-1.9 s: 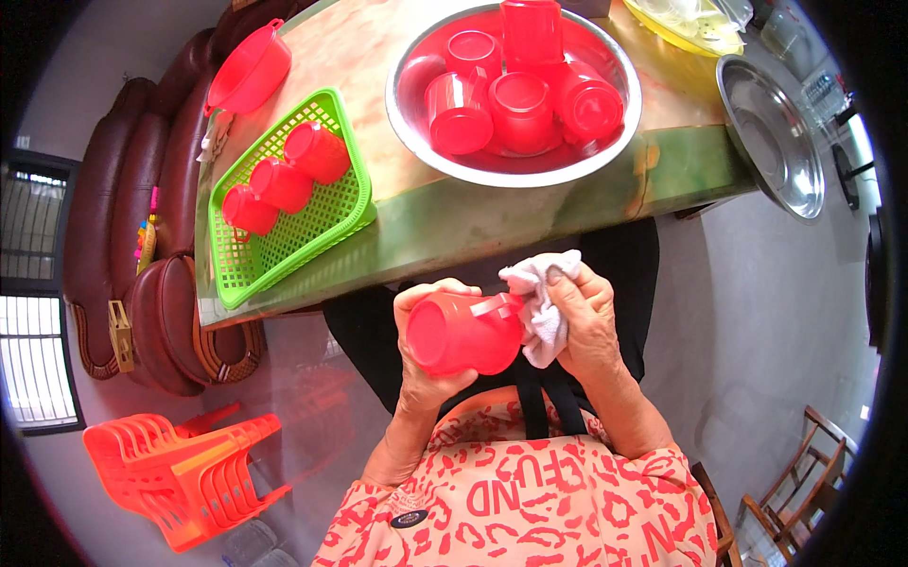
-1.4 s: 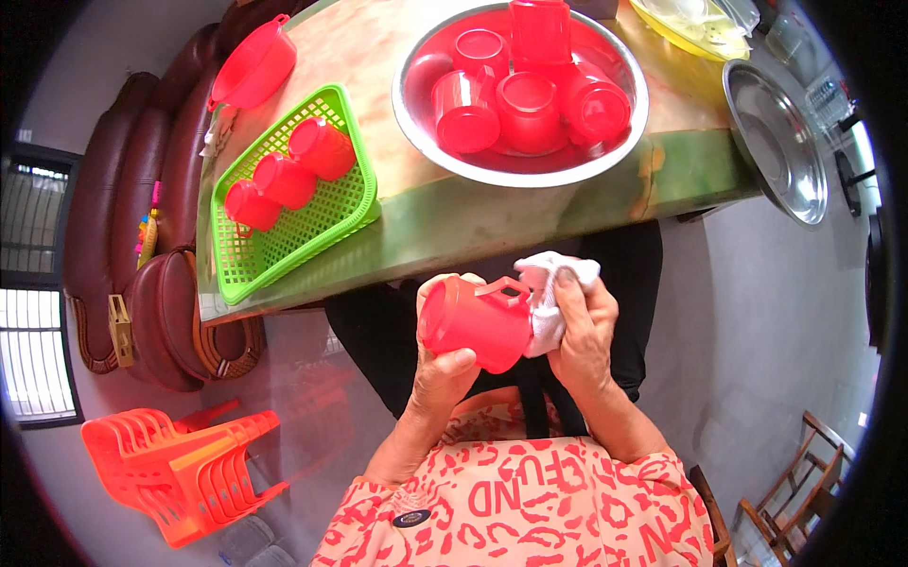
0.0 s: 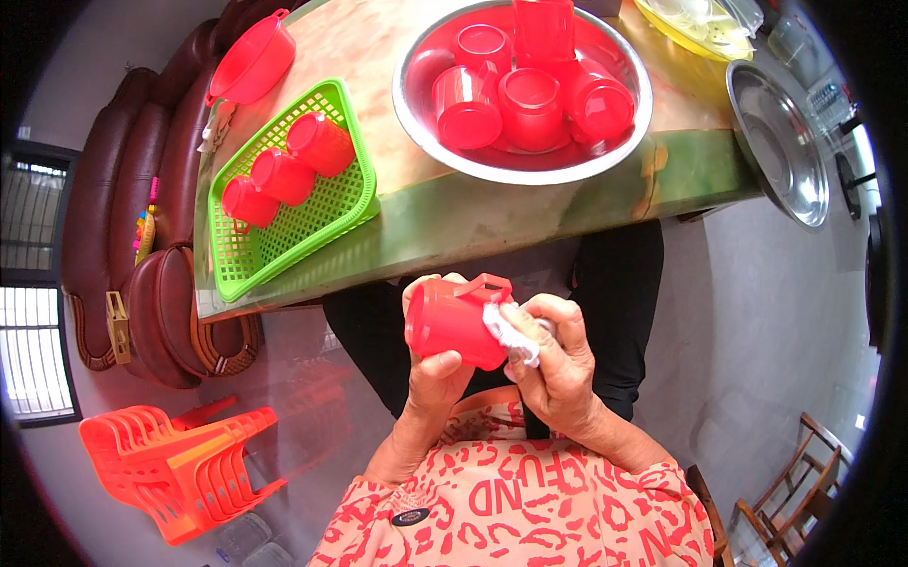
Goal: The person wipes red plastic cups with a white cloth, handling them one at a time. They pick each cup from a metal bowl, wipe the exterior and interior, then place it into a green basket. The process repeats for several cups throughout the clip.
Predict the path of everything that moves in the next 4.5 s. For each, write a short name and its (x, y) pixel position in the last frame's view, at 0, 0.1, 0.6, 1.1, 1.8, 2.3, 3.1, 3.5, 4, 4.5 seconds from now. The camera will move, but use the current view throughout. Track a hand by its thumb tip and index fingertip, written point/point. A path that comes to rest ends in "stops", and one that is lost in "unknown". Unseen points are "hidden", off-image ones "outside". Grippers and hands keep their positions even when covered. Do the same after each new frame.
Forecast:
red plastic cup: (457, 323) (461, 329) (475, 347) (473, 348) (470, 353) (474, 337) (480, 337) (464, 339) (468, 342) (470, 313)
white cloth: (512, 335) (529, 325) (535, 312) (512, 338) (506, 324) (505, 299) (505, 300) (491, 336) (501, 316) (541, 308)
left hand: (455, 358)/(437, 276) (459, 365)/(441, 278) (454, 389)/(460, 284) (482, 378)/(482, 293) (472, 383)/(469, 300) (463, 357)/(466, 284) (479, 350)/(474, 283) (480, 361)/(467, 290) (439, 352)/(460, 288) (423, 320)/(468, 274)
right hand: (512, 354)/(509, 310) (523, 342)/(520, 305) (519, 317)/(510, 300) (500, 349)/(487, 331) (493, 330)/(493, 310) (511, 321)/(499, 277) (514, 305)/(498, 282) (482, 345)/(477, 314) (491, 323)/(486, 296) (512, 311)/(515, 270)

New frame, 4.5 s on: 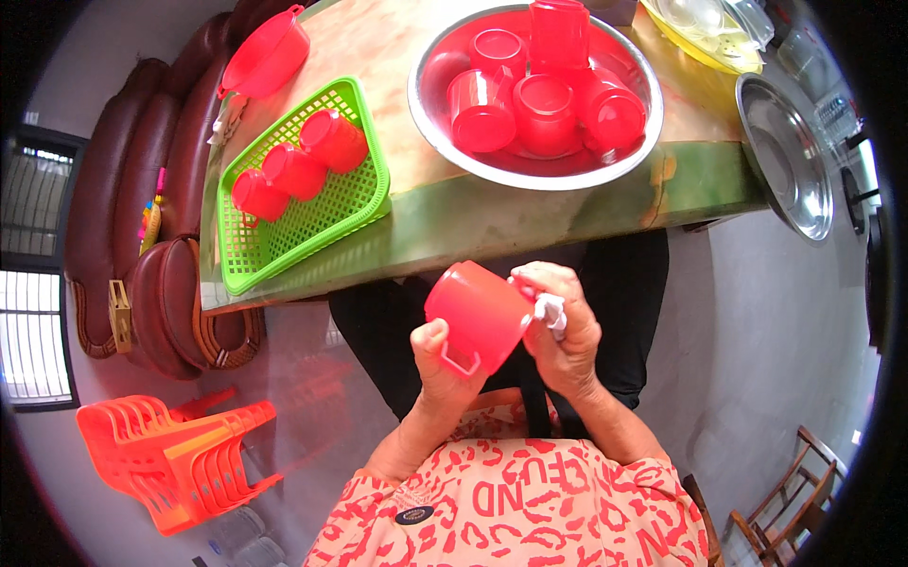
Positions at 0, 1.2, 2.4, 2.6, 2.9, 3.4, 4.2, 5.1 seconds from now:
white cloth: (549, 312) (529, 290) (508, 328) (501, 345) (524, 337) (501, 336) (517, 342) (505, 344)
left hand: (431, 320)/(477, 275) (450, 306)/(462, 273) (448, 306)/(463, 282) (446, 304)/(454, 278) (471, 322)/(458, 282) (438, 301)/(459, 282) (453, 365)/(442, 261) (444, 302)/(460, 279)
right hand: (520, 314)/(525, 273) (536, 309)/(531, 290) (510, 343)/(495, 312) (510, 371)/(494, 323) (506, 341)/(495, 323) (516, 364)/(501, 341) (513, 357)/(510, 332) (526, 371)/(508, 355)

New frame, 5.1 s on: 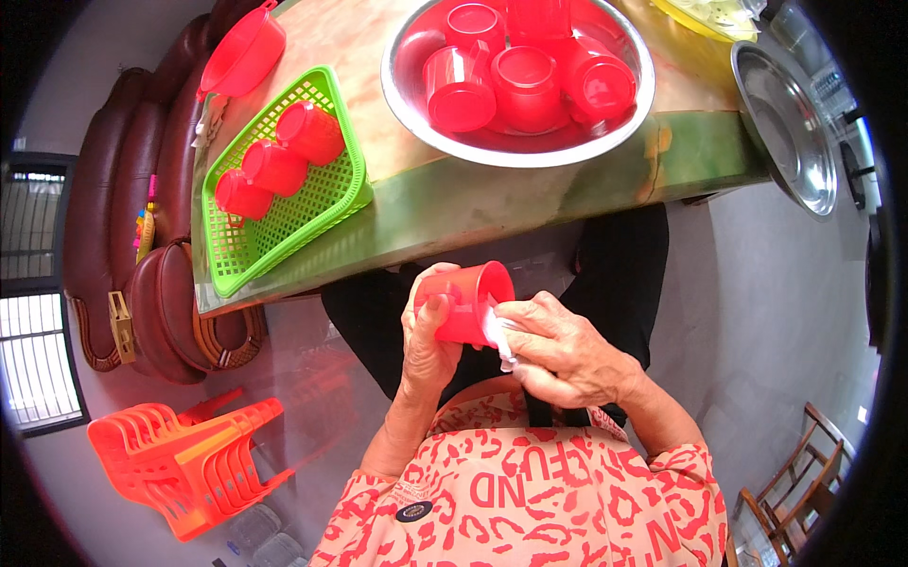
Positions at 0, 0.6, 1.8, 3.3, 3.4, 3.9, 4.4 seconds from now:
red plastic cup: (464, 303) (473, 313) (466, 308) (474, 317) (477, 318) (469, 292) (455, 298)
white cloth: (498, 332) (496, 254) (515, 307) hidden hidden (500, 323) (480, 279)
left hand: (431, 291)/(448, 266) (439, 293)/(470, 277) (430, 293)/(460, 271) (457, 309)/(468, 276) (458, 309)/(471, 276) (425, 282)/(456, 259) (449, 290)/(449, 269)
right hand: (522, 359)/(501, 344) (494, 290)/(494, 269) (519, 295)/(519, 270) (518, 351)/(515, 336) (521, 360)/(512, 340) (501, 348)/(498, 327) (482, 298)/(479, 280)

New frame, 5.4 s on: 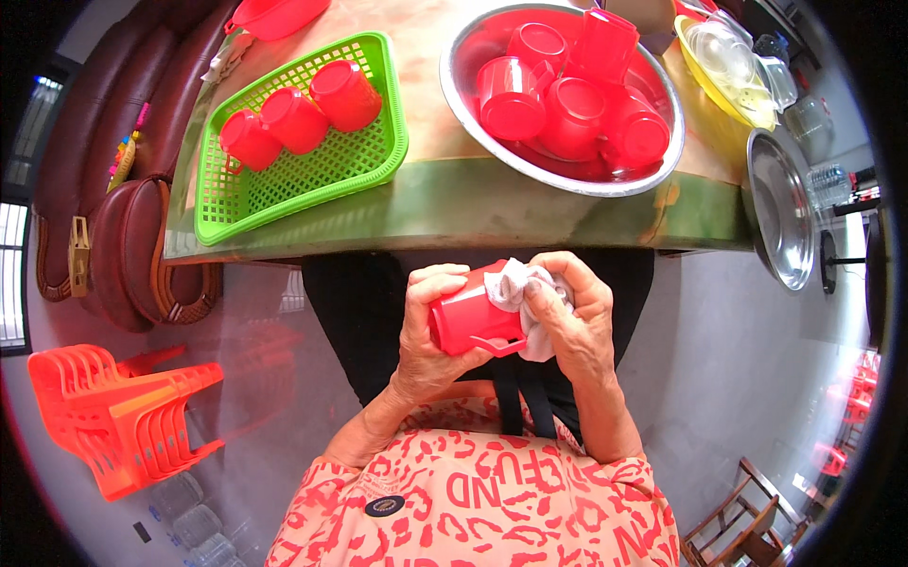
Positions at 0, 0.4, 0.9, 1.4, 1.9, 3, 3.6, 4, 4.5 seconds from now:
red plastic cup: (477, 312) (482, 320) (473, 323) (477, 321) (478, 316) (476, 302) (469, 279) (458, 286) (468, 307)
white cloth: (526, 295) (530, 296) (509, 297) (526, 321) (519, 302) (516, 315) (503, 318) (503, 306) (510, 287)
left hand: (507, 347)/(460, 279) (510, 355)/(474, 287) (489, 348)/(467, 274) (457, 324)/(471, 272) (471, 337)/(464, 267) (440, 279)/(446, 248) (477, 284)/(427, 228) (474, 282)/(473, 253) (476, 286)/(472, 262)
right hand: (525, 290)/(526, 277) (524, 290)/(530, 281) (527, 322)/(501, 287) (521, 314)/(523, 308) (510, 296)/(513, 278) (505, 297)/(502, 295) (499, 307)/(516, 315) (494, 336)/(501, 306) (507, 311)/(515, 287)

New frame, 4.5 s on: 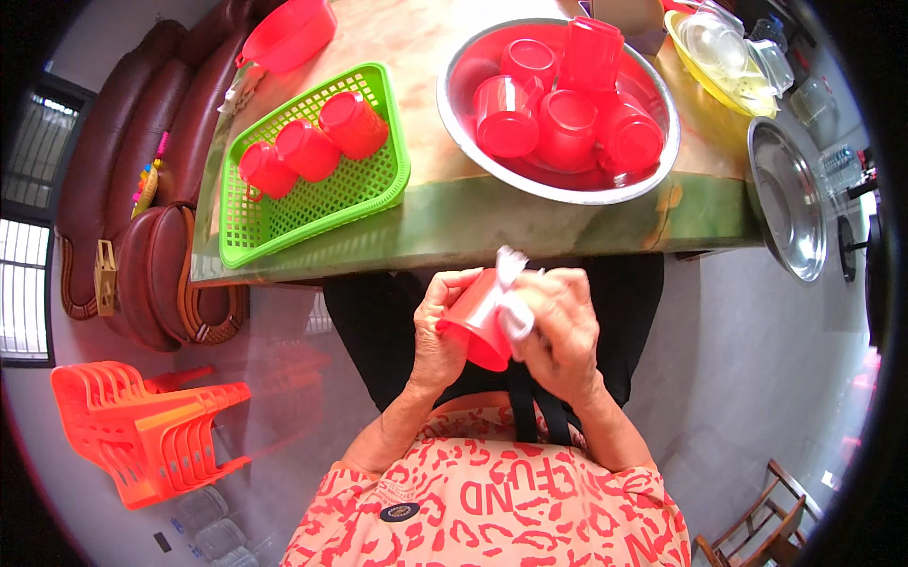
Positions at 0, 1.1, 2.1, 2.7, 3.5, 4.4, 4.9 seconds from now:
red plastic cup: (477, 319) (477, 345) (462, 337) (464, 316) (461, 296) (289, 215) (357, 167)
white cloth: (512, 298) (531, 298) (531, 320) (506, 366) (503, 357) (524, 272) (515, 292)
left hand: (482, 299)/(480, 276) (494, 341)/(498, 321) (466, 335)/(488, 304) (460, 303)/(483, 273) (471, 302)/(453, 259) (320, 233)/(256, 188) (377, 182)/(323, 149)
right hand: (512, 321)/(516, 298) (523, 294)/(519, 287) (523, 308)/(515, 306) (505, 332)/(490, 312) (487, 331)/(483, 324) (512, 282)/(520, 260) (505, 294)/(512, 274)

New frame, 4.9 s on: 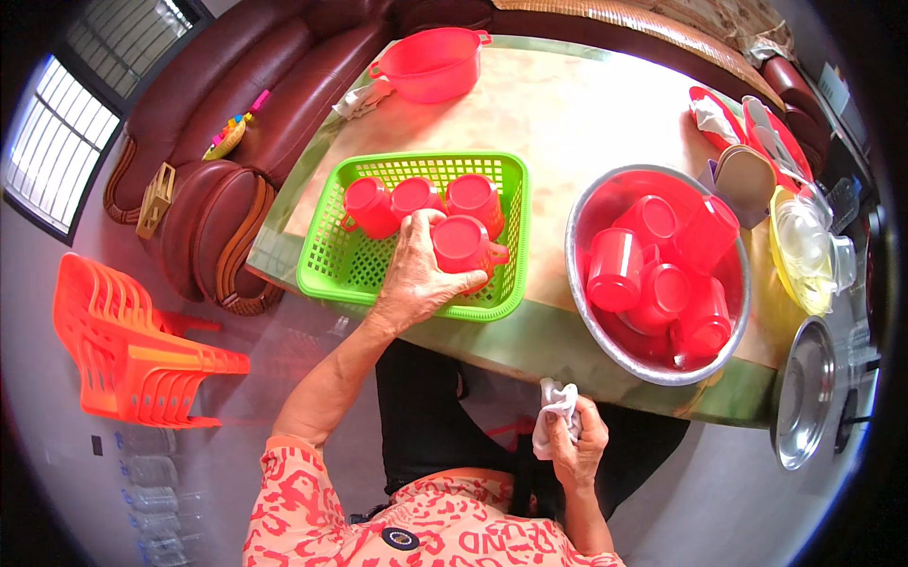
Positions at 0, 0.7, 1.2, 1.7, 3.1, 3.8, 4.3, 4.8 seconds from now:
white cloth: (556, 415) (550, 423) (552, 418) (563, 419) (572, 435) (554, 417) (557, 433) (563, 411)
red plastic cup: (614, 269) (614, 269) (614, 269) (614, 251) (516, 408) (516, 432) stops
left hand: (479, 274)/(440, 218) (469, 278)/(434, 214) (618, 321)/(614, 251) (625, 307)/(624, 231) (518, 453)/(516, 371) (489, 393)/(520, 396) (497, 397)/(522, 396) (492, 384)/(520, 391)
right hand: (548, 415)/(559, 399) (543, 424)/(551, 408) (548, 418)/(556, 404) (559, 418)/(569, 405) (569, 430)/(575, 413) (544, 424)/(560, 412) (541, 434)/(570, 412) (546, 420)/(550, 408)

